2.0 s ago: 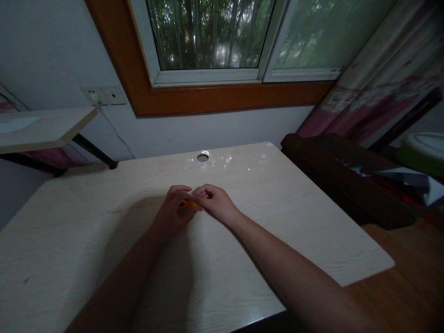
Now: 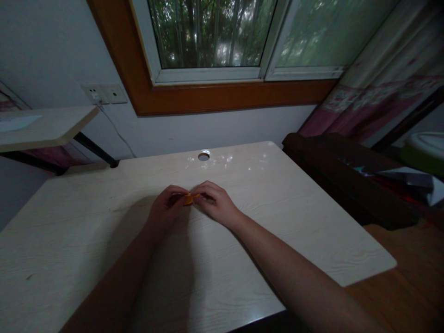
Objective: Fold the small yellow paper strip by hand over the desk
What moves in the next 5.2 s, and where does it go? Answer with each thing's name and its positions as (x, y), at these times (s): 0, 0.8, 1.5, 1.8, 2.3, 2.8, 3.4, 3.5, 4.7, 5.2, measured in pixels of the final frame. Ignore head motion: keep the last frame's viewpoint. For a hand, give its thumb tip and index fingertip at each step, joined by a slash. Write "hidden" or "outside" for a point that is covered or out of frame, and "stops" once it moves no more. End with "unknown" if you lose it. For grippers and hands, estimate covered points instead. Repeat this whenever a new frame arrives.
left hand: (186, 198)/(187, 195) (190, 202)/(189, 195) (188, 201)/(190, 195) (187, 198)/(189, 195) (186, 195)/(188, 192) (189, 200)/(189, 192) (188, 200)/(189, 195) (188, 200)/(189, 195) (187, 198)/(181, 185) (188, 198)/(189, 195)

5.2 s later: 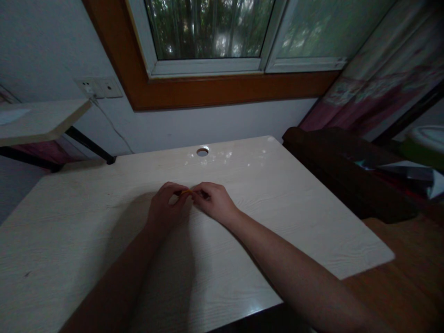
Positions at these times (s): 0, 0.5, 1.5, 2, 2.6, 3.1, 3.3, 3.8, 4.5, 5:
right hand: (194, 196)/(191, 195) (194, 192)/(191, 192) (191, 200)/(192, 186) (199, 195)/(194, 191) (197, 197)/(192, 193) (197, 197)/(193, 193) (197, 198)/(192, 193) (197, 195)/(191, 193) (192, 197)/(188, 190) (195, 192)/(191, 190)

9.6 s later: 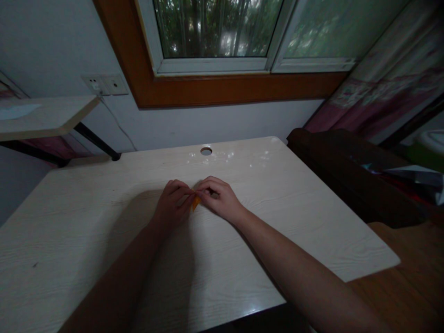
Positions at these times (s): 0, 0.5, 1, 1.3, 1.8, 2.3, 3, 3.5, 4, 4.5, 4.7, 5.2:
small folded yellow paper: (196, 201) (197, 193) (196, 191) (197, 194) (195, 193) (196, 194) (197, 193) (197, 196) (195, 194) (192, 189) (191, 189) (196, 194)
left hand: (194, 196)/(195, 195) (192, 194)/(192, 187) (194, 195)/(193, 184) (195, 196)/(195, 188) (193, 192)/(191, 189) (194, 193)/(195, 191) (192, 194)/(193, 191) (193, 194)/(192, 193) (192, 193)/(190, 192) (187, 188)/(187, 190) (187, 188)/(186, 189) (193, 194)/(193, 194)
right hand: (199, 194)/(197, 194) (202, 186)/(201, 190) (201, 187)/(199, 189) (202, 186)/(200, 188) (198, 193)/(198, 189) (199, 191)/(198, 191) (198, 192)/(196, 192) (199, 193)/(195, 194) (201, 192)/(198, 192) (206, 181)/(199, 187) (199, 189)/(197, 187) (199, 189)/(198, 185)

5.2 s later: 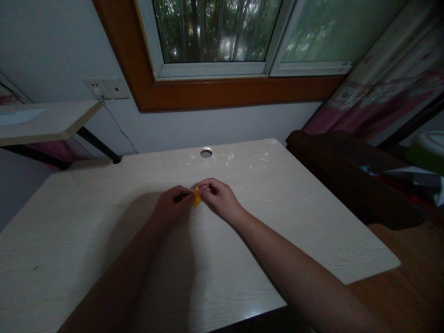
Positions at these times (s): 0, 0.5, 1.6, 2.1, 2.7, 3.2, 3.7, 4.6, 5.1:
small folded yellow paper: (196, 196) (191, 190) (189, 189) (187, 195) (189, 192) (191, 192) (192, 192) (192, 189) (194, 194)
left hand: (193, 196)/(193, 196) (187, 191)/(188, 192) (189, 193)/(190, 194) (190, 198)/(191, 195) (187, 191)/(191, 196) (188, 195)/(188, 192) (185, 190)/(188, 188) (189, 191)/(184, 183) (188, 190)/(189, 192)
right hand: (199, 192)/(198, 187) (199, 192)/(198, 189) (196, 195)/(198, 193) (197, 197)/(197, 197) (196, 196)/(200, 194) (196, 197)/(200, 195) (196, 196)/(200, 193) (199, 194)/(193, 187) (199, 192)/(193, 189)

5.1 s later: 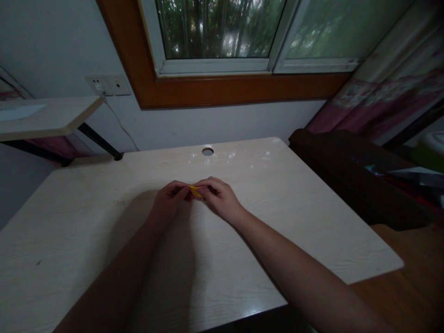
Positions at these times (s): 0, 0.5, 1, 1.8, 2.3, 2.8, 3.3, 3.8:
small folded yellow paper: (195, 191) (194, 192) (194, 192) (195, 188) (197, 196) (197, 199) stops

